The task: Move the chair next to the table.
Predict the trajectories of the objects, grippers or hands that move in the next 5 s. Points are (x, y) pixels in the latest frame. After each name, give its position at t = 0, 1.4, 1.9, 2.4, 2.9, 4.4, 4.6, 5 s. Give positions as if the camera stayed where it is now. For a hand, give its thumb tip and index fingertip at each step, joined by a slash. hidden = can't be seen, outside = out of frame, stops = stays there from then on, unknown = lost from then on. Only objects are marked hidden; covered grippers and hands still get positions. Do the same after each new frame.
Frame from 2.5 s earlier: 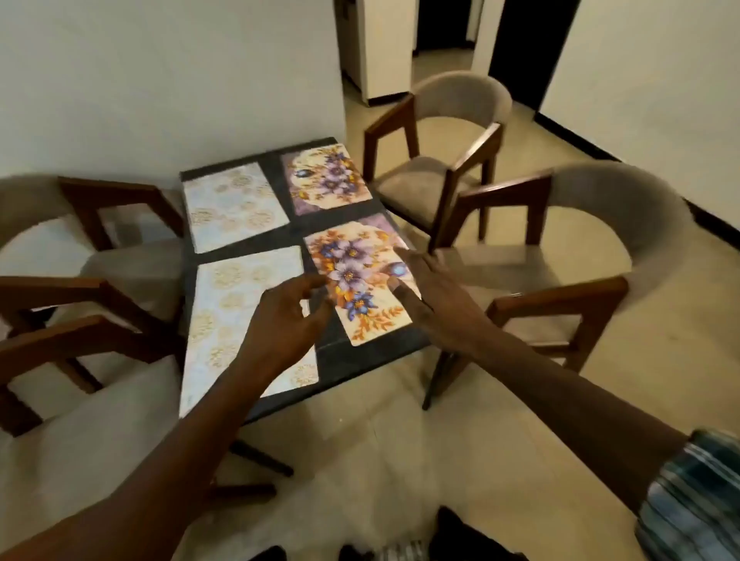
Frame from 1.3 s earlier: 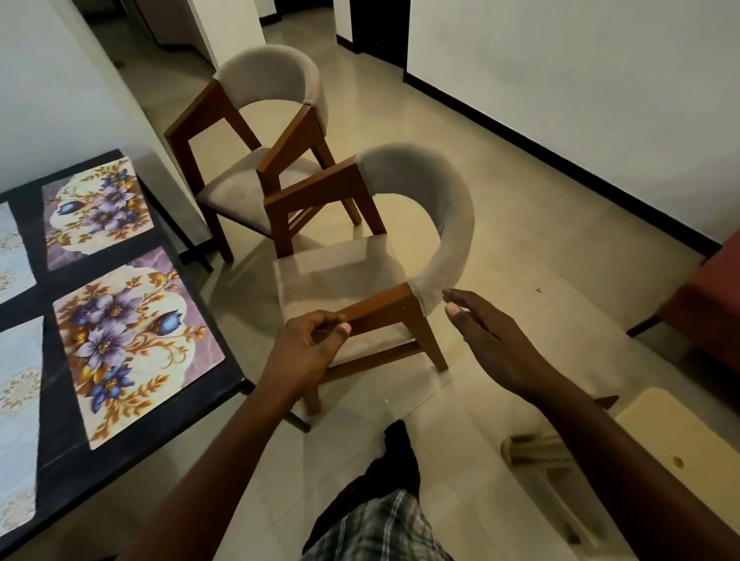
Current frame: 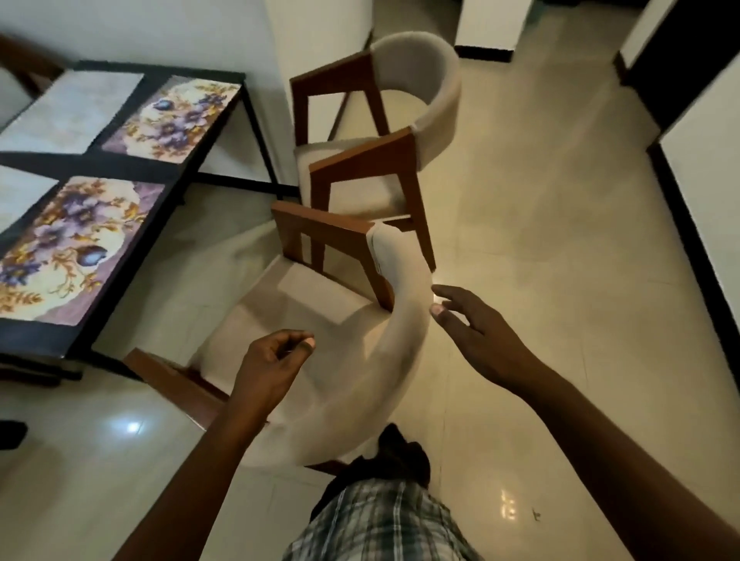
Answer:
wooden armchair with beige upholstery: (306, 347) (320, 336) (322, 309) (312, 298) (310, 300) (306, 308) stops
left hand: (312, 336)/(314, 331) (289, 416)/(262, 458) (322, 367)/(306, 407) (310, 352)/(295, 388) (308, 354)/(290, 391) (430, 111)/(407, 113) (439, 102)/(418, 106) (433, 97)/(410, 119)
right hand: (435, 300)/(430, 281) (381, 247)/(374, 223) (367, 210)/(353, 197) (350, 202)/(331, 177) (350, 203)/(332, 178) (437, 83)/(421, 78) (443, 61)/(428, 59) (424, 46)/(409, 40)

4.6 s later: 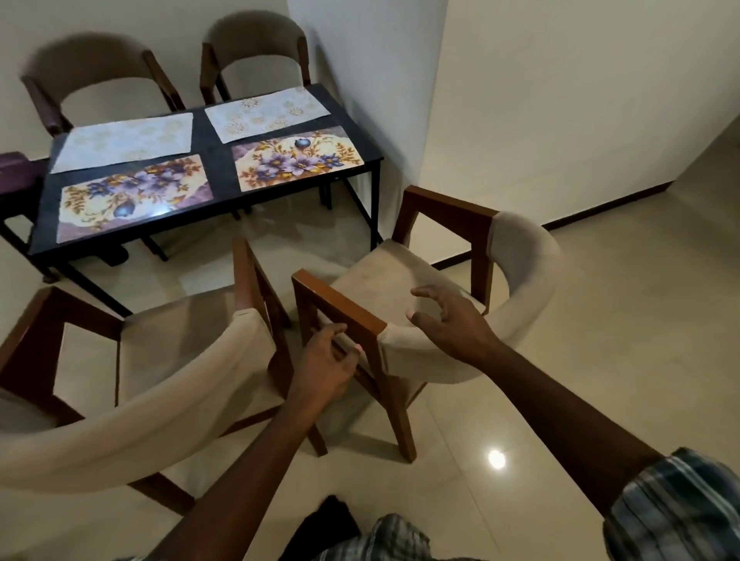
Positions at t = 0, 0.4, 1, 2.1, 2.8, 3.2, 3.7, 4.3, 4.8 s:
wooden armchair with beige upholstery: (416, 295) (407, 301) (410, 315) (380, 307) (380, 299) (379, 296) (379, 287) (387, 282) (394, 272)
left hand: (361, 342)/(348, 321) (410, 324)/(380, 320) (431, 321)/(401, 339) (322, 312)/(295, 318) (319, 312)/(292, 319) (318, 312)/(292, 318) (319, 306)/(291, 316) (318, 311)/(291, 321) (318, 296)/(287, 310)
right hand: (413, 304)/(416, 283) (472, 261)/(474, 240) (505, 232)/(508, 210) (467, 255)/(482, 242) (467, 250)/(480, 242) (468, 245)/(479, 241) (464, 244)/(475, 238) (464, 248)/(474, 241) (457, 248)/(470, 231)

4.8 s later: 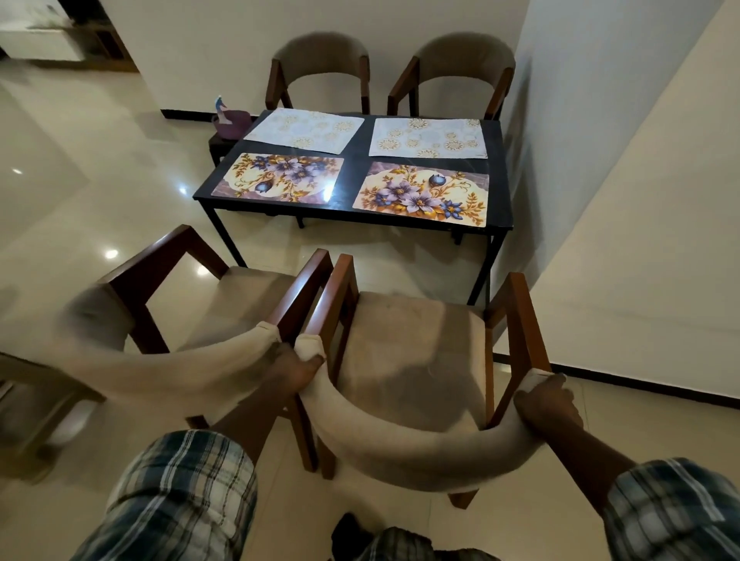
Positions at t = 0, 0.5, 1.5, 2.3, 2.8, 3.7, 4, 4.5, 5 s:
left hand: (319, 357)/(291, 351) (228, 340)/(220, 323) outside outside outside (99, 38)/(104, 39) (141, 21)/(145, 22) (210, 3)/(215, 4) outside
right hand: (511, 391)/(545, 378) (308, 349)/(327, 325) outside outside/(20, 175) (34, 111)/(54, 110) (119, 46)/(132, 48) (153, 23)/(170, 32) (214, 4)/(228, 13) (278, 5)/(288, 9)

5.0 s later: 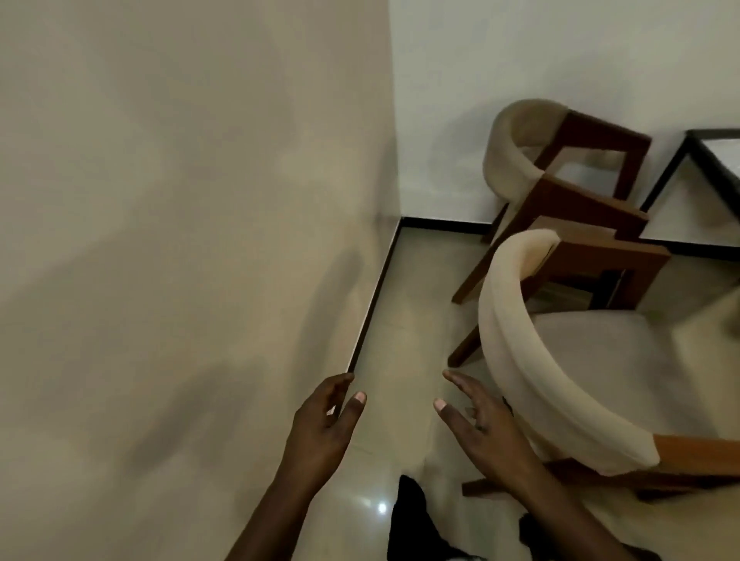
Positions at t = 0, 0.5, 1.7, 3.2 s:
wooden armchair with beige upholstery: (561, 179) (561, 179) (549, 159) (561, 184)
left hand: (361, 383)/(358, 364) (403, 215)/(403, 209) (528, 106)/(522, 95) (536, 133)/(535, 128)
right hand: (441, 389)/(446, 359) (438, 226)/(449, 217) (542, 161)/(568, 184) (575, 199)/(609, 207)

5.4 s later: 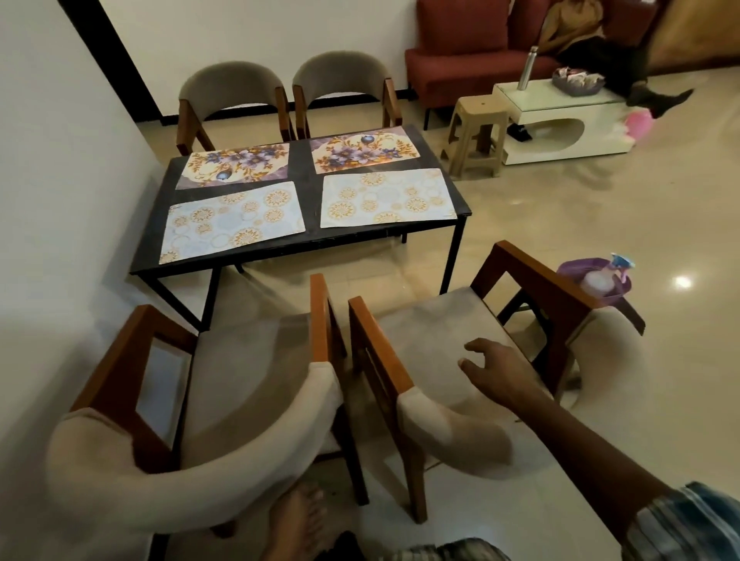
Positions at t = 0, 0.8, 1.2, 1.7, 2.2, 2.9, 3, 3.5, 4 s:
wooden armchair with beige upholstery: (486, 370) (459, 378) (453, 378) (432, 369) (433, 366) (410, 330) stops
left hand: (332, 474)/(342, 499) (451, 399)/(403, 409) (403, 389)/(393, 408) (371, 374)/(342, 370) (374, 374)/(343, 372) (546, 347)/(534, 335) (585, 346)/(575, 334) outside outside
right hand: (462, 357)/(471, 342) (576, 333)/(579, 304) (585, 339)/(604, 305) (549, 344)/(577, 318) (548, 342)/(579, 315) (585, 358)/(587, 337) (622, 359)/(619, 338) outside outside

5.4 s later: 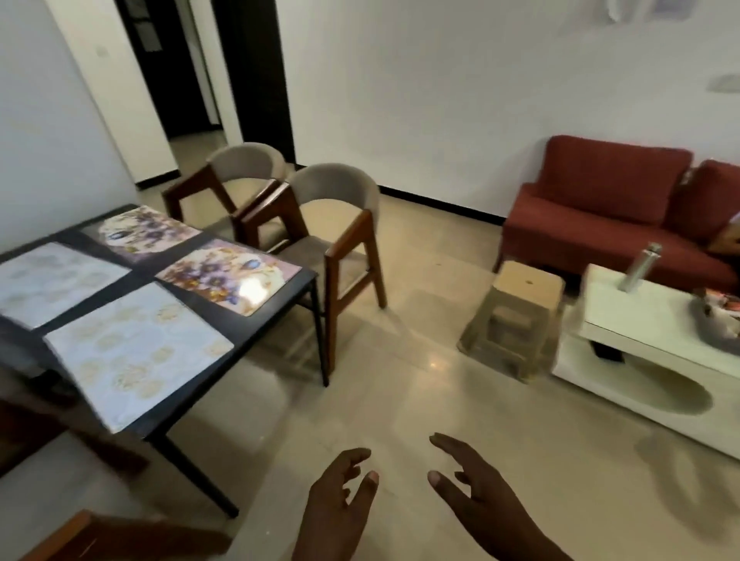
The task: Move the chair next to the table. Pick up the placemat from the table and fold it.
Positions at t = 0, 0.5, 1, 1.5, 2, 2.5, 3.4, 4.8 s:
white placemat with gold circles: (139, 349) (139, 349) (139, 349) (139, 349) (149, 345) (152, 344) (232, 275) (235, 280)
left hand: (370, 469)/(368, 450) (271, 343)/(267, 333) (239, 296)/(230, 292) (164, 282)/(156, 279) (116, 363)/(92, 378) (100, 362)/(96, 361) (210, 279)/(205, 282) (213, 285)/(209, 287)
right hand: (428, 466)/(426, 431) (318, 321)/(312, 306) (268, 276)/(261, 265) (208, 266)/(205, 259) (193, 309)/(206, 307) (193, 315)/(200, 315) (257, 267)/(261, 260) (263, 269)/(273, 260)

